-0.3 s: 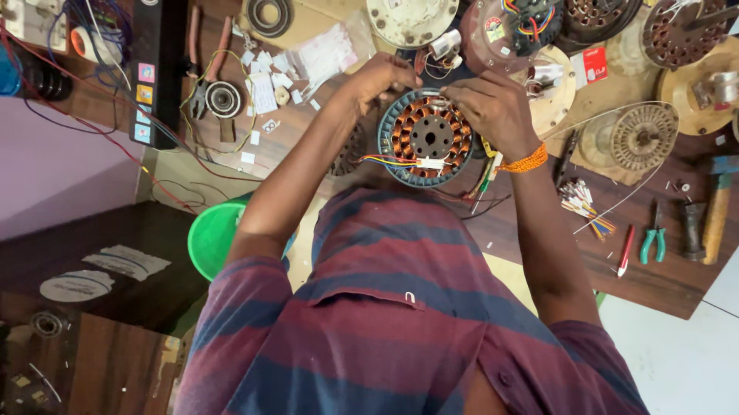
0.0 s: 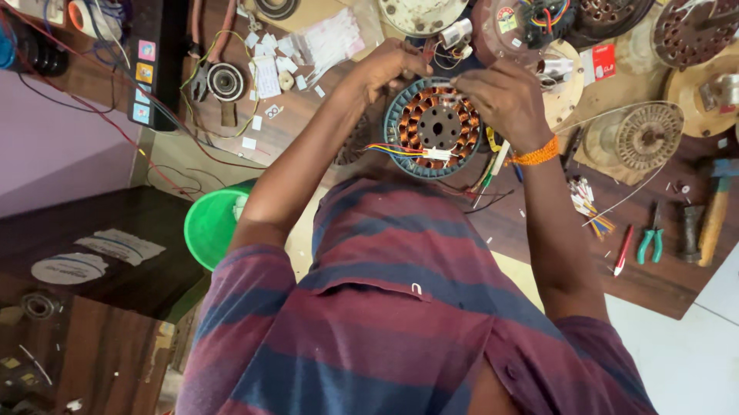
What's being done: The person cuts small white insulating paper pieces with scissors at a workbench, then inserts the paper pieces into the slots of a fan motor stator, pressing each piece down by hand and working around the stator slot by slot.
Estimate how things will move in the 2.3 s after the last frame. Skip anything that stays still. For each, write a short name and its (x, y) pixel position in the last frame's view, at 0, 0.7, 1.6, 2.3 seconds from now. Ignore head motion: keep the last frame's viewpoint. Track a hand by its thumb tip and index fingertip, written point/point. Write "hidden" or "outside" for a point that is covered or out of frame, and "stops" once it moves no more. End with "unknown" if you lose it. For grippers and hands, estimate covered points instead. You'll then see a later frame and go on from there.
small white-handled pointed tool: (446, 84) (524, 105) (510, 221) hidden
left hand: (426, 71)/(424, 68) (427, 72)/(423, 73) (398, 103)/(404, 73) (419, 99)/(421, 88)
right hand: (465, 88)/(459, 80) (519, 107)/(515, 94) (539, 134)/(538, 130) (432, 83)/(434, 77)

